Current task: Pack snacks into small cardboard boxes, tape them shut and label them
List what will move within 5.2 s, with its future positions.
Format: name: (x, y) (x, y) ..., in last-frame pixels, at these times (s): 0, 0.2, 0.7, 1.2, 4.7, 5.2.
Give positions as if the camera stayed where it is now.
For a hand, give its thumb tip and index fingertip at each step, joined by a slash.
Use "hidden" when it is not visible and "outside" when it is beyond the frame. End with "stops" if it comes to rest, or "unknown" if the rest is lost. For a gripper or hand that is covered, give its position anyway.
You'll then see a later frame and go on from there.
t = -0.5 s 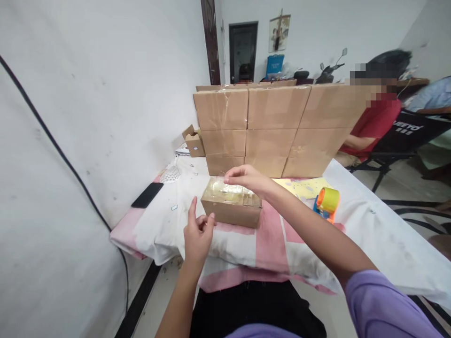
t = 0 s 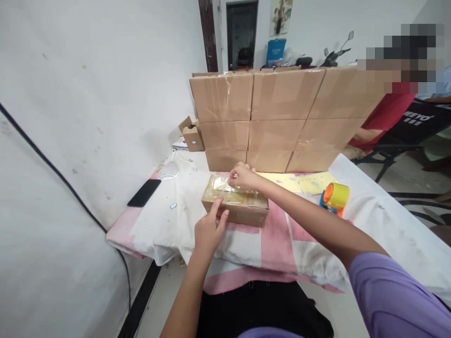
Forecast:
small taped cardboard box: (235, 200) (235, 200) (235, 200) (230, 201) (349, 159) (349, 159)
small blue-edged white label: (193, 141) (193, 141) (193, 141) hidden (207, 195) (204, 207)
left hand: (225, 211)/(221, 199) (225, 210)/(222, 201) (224, 208)/(219, 200) (202, 192)/(213, 191) (208, 208)/(204, 193) (201, 215)/(208, 209)
right hand: (229, 183)/(229, 183) (229, 185)/(229, 184) (266, 159)/(269, 153) (254, 240)/(266, 187) unknown

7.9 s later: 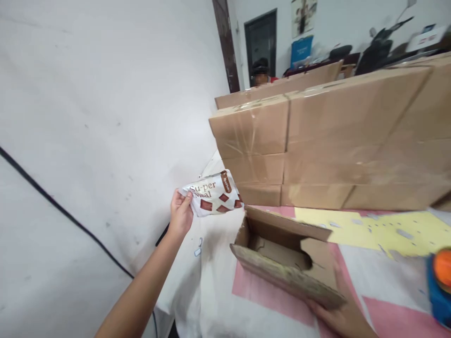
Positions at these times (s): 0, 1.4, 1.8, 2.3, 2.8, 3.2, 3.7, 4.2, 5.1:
small cardboard box with tape-covered flaps: (285, 258) (277, 255) (276, 257) (273, 256) (280, 258) (286, 271) (284, 270) (282, 273) (286, 282)
white and brown snack packet: (214, 194) (340, 280) (295, 256) (293, 257) (289, 254) hidden hidden hidden hidden
blue and orange tape dispenser: (441, 282) (441, 282) (441, 282) (441, 282) (441, 282) (441, 282) (441, 282) (441, 282) outside
left hand: (193, 193)/(188, 193) (317, 275)/(322, 264) (273, 265)/(284, 245) (268, 245)/(276, 230) (242, 254)/(235, 233) (255, 259)/(264, 249) (285, 293)/(278, 259) (297, 290)/(281, 251) (282, 278)/(274, 257)
right hand: (308, 293)/(319, 254) (304, 309)/(326, 253) (304, 306)/(324, 251) (303, 304)/(323, 250) (351, 296)/(346, 237) (329, 297)/(326, 263) (333, 318)/(329, 272) (335, 312)/(327, 271) outside

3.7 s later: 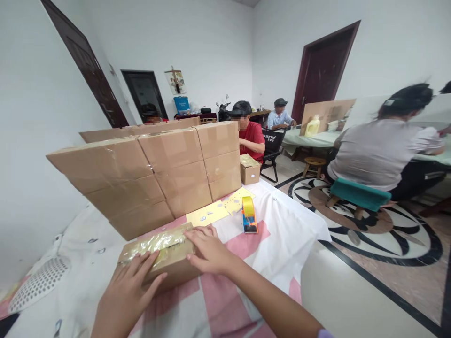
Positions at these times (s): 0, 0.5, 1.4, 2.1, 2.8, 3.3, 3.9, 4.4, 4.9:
blue and orange tape dispenser: (249, 214) (249, 214) (247, 216) (254, 260) (255, 274) (242, 280) (249, 258) (261, 283) (267, 294)
strip of clear tape: hidden hidden hidden hidden hidden hidden (244, 282) (257, 310) (260, 324)
left hand: (162, 275)/(158, 254) (171, 265)/(160, 247) (160, 266)/(155, 256) (165, 260)/(158, 249) (160, 265)/(153, 252) (231, 293)/(235, 291) (243, 304)/(244, 313) (258, 322)/(255, 329) (266, 334)/(261, 335)
right hand: (187, 260)/(182, 234) (188, 255)/(181, 235) (243, 211)/(243, 210) (255, 245)/(250, 249) (259, 250)/(253, 258) (254, 265)/(240, 268) (257, 243)/(254, 260) (272, 247)/(263, 261) (276, 252)/(267, 268)

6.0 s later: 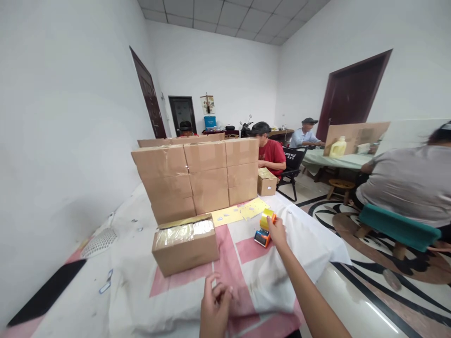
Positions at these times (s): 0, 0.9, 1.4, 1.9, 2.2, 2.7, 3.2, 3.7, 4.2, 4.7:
small blue-edged white label: hidden hidden hidden hidden hidden (223, 215) (219, 215) (222, 222) (218, 231) (218, 230)
strip of clear tape: (224, 286) (199, 263) (207, 238) (203, 216) (202, 218) hidden hidden hidden hidden hidden
left hand: (228, 282)/(220, 277) (198, 266)/(195, 258) (199, 253)/(192, 245) (199, 242)/(194, 221) (199, 243)/(201, 227) stops

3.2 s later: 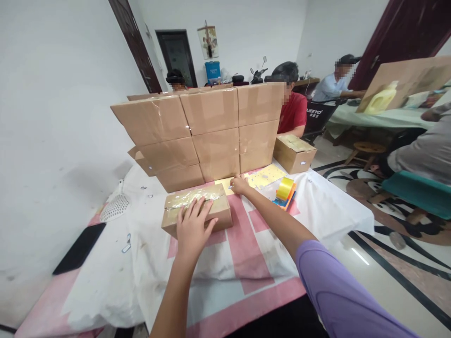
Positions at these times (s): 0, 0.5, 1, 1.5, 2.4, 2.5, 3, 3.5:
small blue-edged white label: (231, 185) (236, 194) (232, 204) (232, 203) (231, 202) hidden hidden hidden
right hand: (229, 187)/(230, 183) (230, 191)/(234, 195) (227, 202)/(233, 208) (226, 202)/(232, 206) (227, 204)/(231, 206) (230, 203)/(233, 211) (231, 201)/(235, 213) (225, 203)/(222, 213)

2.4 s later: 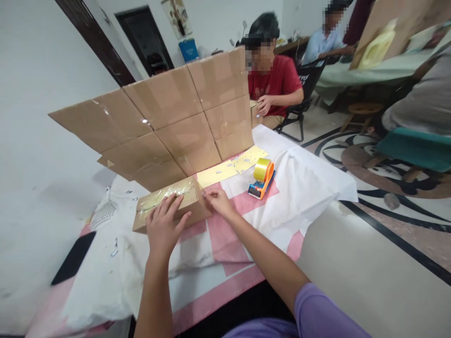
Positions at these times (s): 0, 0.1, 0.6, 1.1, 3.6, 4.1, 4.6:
small cardboard box with tape-covered flaps: (173, 207) (170, 208) (170, 210) (165, 211) (215, 117) stops
small open cardboard box: (113, 167) (113, 167) (113, 167) (113, 167) (107, 154) (105, 161) (23, 209)
red and clear snack bag: hidden hidden hidden hidden hidden (127, 169) (65, 229)
left hand: (186, 210)/(182, 196) (186, 210)/(182, 196) (185, 209)/(181, 196) (180, 210)/(177, 197) (128, 155)/(124, 152) (120, 167)/(119, 165) (15, 246)/(37, 230)
right hand: (202, 195)/(207, 197) (204, 194)/(208, 201) (204, 192)/(211, 203) (199, 194)/(198, 205) unknown

